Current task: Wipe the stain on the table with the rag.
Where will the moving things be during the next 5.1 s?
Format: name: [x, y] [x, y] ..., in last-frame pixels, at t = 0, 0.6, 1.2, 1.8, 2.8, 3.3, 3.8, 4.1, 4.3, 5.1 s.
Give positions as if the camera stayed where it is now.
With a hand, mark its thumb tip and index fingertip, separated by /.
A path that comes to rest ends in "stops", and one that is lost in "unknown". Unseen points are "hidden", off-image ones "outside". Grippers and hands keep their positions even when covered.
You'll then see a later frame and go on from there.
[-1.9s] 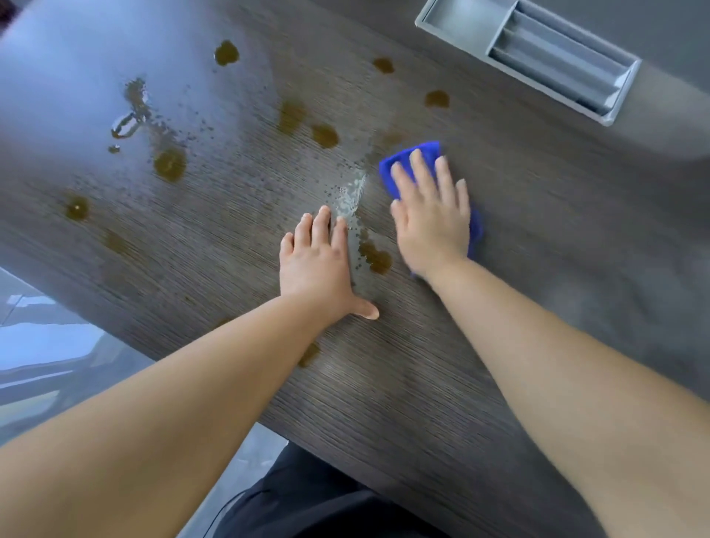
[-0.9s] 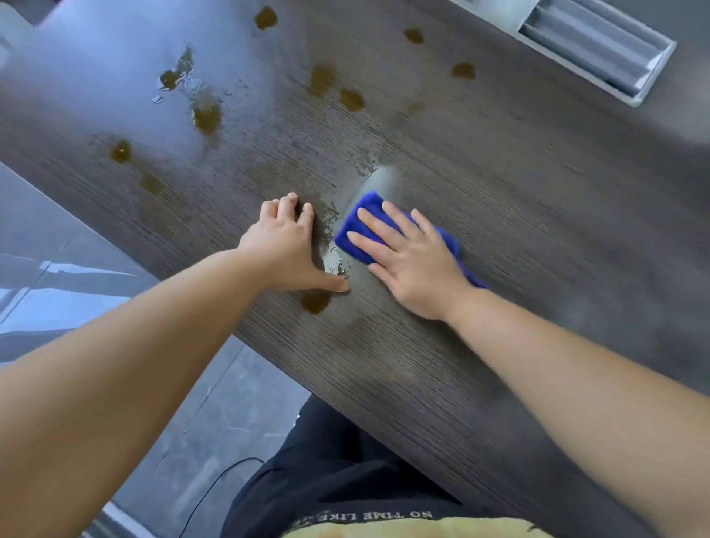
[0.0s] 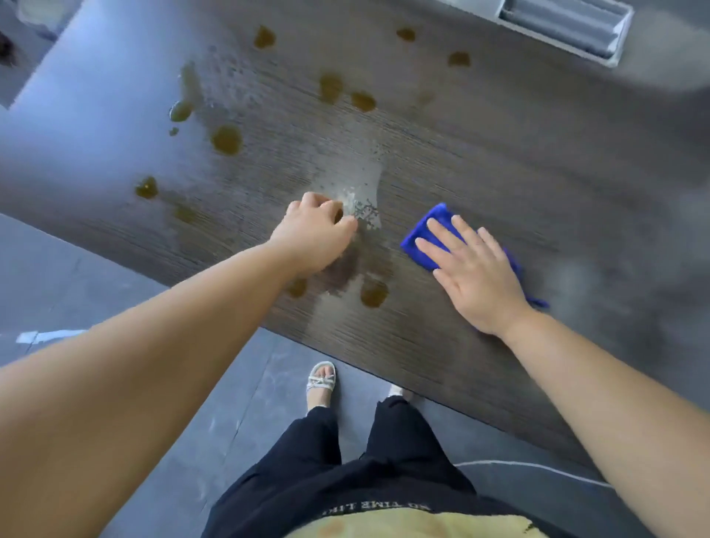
blue cleaning rag: [457, 250] [447, 294] [355, 295] [328, 309] [403, 219] [409, 166] [413, 153] [399, 154] [390, 153] [403, 107]
left hand: [350, 215]/[341, 205] [249, 290]/[257, 254] [253, 302]/[260, 257] [244, 301]/[249, 254] [258, 265]/[271, 241] [266, 237]/[275, 218] [294, 236]/[291, 207] [290, 224]/[291, 202] [281, 193]/[289, 192] [284, 184]/[298, 163]
right hand: [434, 269]/[420, 242] [419, 291]/[434, 260] [324, 303]/[332, 268] [308, 327]/[289, 300] [378, 225]/[372, 194] [383, 167]/[382, 136] [383, 154]/[387, 123] [380, 170]/[365, 144] [358, 161]/[361, 132] [378, 105]/[380, 75]

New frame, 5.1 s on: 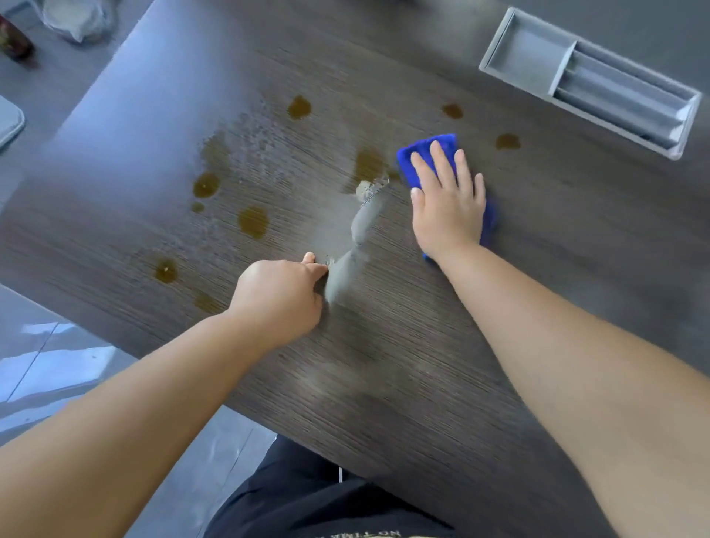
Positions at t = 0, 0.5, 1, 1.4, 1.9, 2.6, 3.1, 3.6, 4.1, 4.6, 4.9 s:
blue cleaning rag: [444, 189] [400, 172] [357, 206] [406, 223] [464, 225] [543, 158] [468, 117] [439, 149] [497, 221] [499, 221] [454, 202]
left hand: [316, 280]/[330, 250] [330, 313]/[330, 256] [314, 296]/[321, 244] [340, 243]/[351, 204] [412, 222]/[396, 162] [413, 242]/[397, 161] [412, 241]/[397, 161] [411, 242]/[395, 163] [415, 249]/[395, 164] [422, 250]/[395, 162] [412, 237]/[393, 165]
right hand: [417, 186]/[420, 152] [365, 179]/[371, 142] [326, 217]/[327, 186] [371, 232]/[377, 198] [432, 240]/[430, 212] [516, 144]/[530, 118] [434, 109]/[442, 79] [411, 161]/[407, 133] [475, 237]/[466, 208] [474, 234]/[465, 206] [422, 212]/[425, 181]

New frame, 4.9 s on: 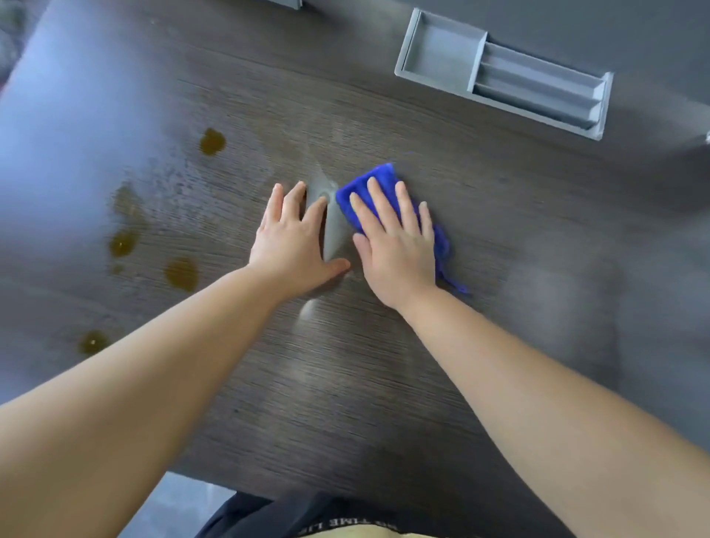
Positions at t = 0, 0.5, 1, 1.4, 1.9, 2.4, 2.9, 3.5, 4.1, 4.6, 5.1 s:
blue cleaning rag: [389, 216] [321, 221] [309, 207] [292, 181] [249, 181] [273, 163] [289, 179] [232, 264] [238, 252] [201, 190] [152, 179]
left hand: [351, 261]/[320, 189] [260, 272]/[243, 231] [215, 236]/[175, 179] [188, 214]/[140, 158] [183, 229]/[142, 155] [183, 234]/[143, 156] [185, 235]/[140, 155] [135, 223]/[105, 177] [108, 299]/[49, 237] stops
right hand: [358, 233]/[357, 199] [298, 251]/[284, 224] [286, 233]/[277, 206] [273, 187]/[261, 163] [232, 192]/[218, 182] [254, 176]/[243, 155] [271, 187]/[258, 158] [218, 283]/[200, 264] [223, 265]/[201, 245] [177, 198]/[167, 167] [120, 189]/[110, 161]

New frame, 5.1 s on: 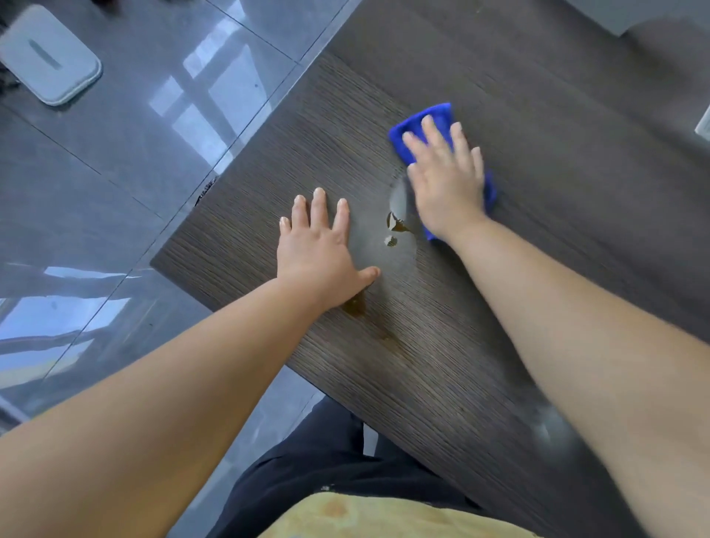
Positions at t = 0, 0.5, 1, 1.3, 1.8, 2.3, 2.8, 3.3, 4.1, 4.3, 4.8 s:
blue cleaning rag: [442, 164] [434, 195] [432, 231] [442, 221] [412, 249] [370, 261] [332, 241] [372, 321] [395, 373] [472, 424] [547, 413]
left hand: [380, 263]/[343, 188] [381, 263]/[342, 189] [377, 270]/[344, 191] [337, 260]/[307, 212] [322, 362]/[263, 271] [321, 362]/[265, 271] [319, 359]/[263, 267] [319, 358]/[263, 267] [319, 387]/[325, 328] [337, 393]/[353, 340] [388, 396]/[399, 350]
right hand: [412, 164]/[405, 134] [402, 204]/[398, 172] [411, 247]/[394, 219] [413, 223]/[405, 190] [380, 263]/[372, 227] [340, 276]/[328, 240] [307, 261]/[291, 229] [355, 347]/[334, 318] [364, 383]/[367, 343] [447, 437]/[434, 399] [520, 413]/[516, 369]

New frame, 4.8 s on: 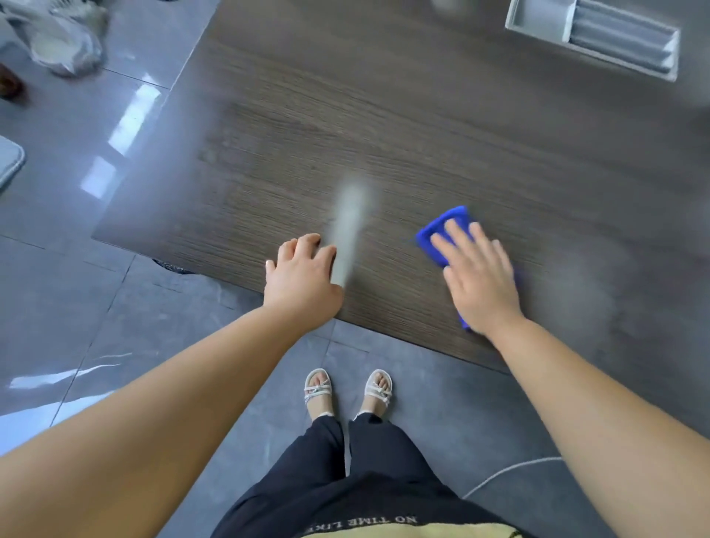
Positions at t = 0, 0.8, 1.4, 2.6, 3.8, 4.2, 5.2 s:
blue cleaning rag: [466, 257] [379, 242] [345, 165] [327, 73] [423, 280] [620, 311] [519, 157]
left hand: [330, 281]/[331, 246] [292, 239]/[302, 221] [254, 200]/[241, 166] [275, 209]/[244, 144] [349, 288]/[350, 262] [458, 296]/[459, 267] [478, 169]/[469, 149]
right hand: [445, 265]/[433, 235] [364, 264]/[342, 247] [327, 174]/[313, 157] [300, 78]/[298, 48] [405, 298]/[387, 276] [610, 301]/[614, 275] [504, 167]/[488, 150]

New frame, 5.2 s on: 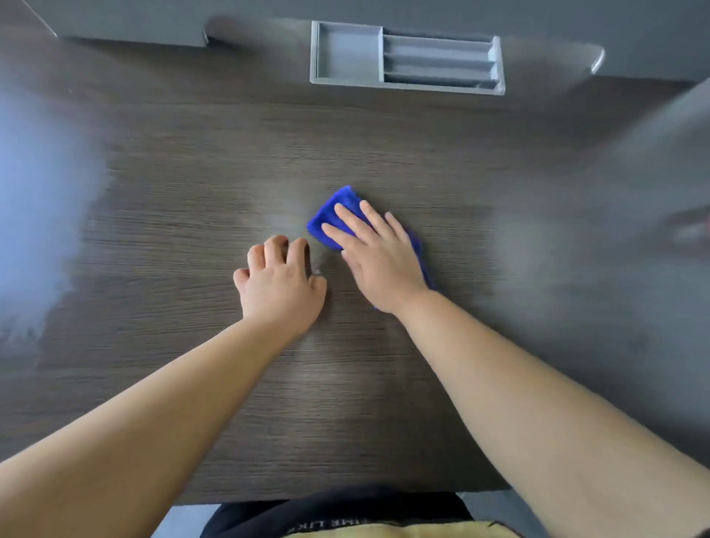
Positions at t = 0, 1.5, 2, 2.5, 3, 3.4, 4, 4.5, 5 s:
blue cleaning rag: [362, 233] [356, 91] [373, 89] [364, 79] [359, 76] [361, 71] [368, 79] [366, 76] [355, 78]
left hand: [313, 270]/[302, 245] [359, 150]/[297, 98] [359, 149]/[299, 95] [358, 149]/[301, 88] [360, 147]/[321, 78] [360, 148]/[323, 76] [360, 148]/[321, 77] [359, 148]/[321, 76] [359, 146]/[317, 69]
right hand: [347, 253]/[330, 230] [344, 78]/[333, 70] [363, 77]/[351, 63] [349, 68]/[342, 66] [334, 68]/[330, 49] [331, 64]/[334, 40] [350, 76]/[351, 51] [339, 78]/[354, 46] [329, 84]/[327, 68]

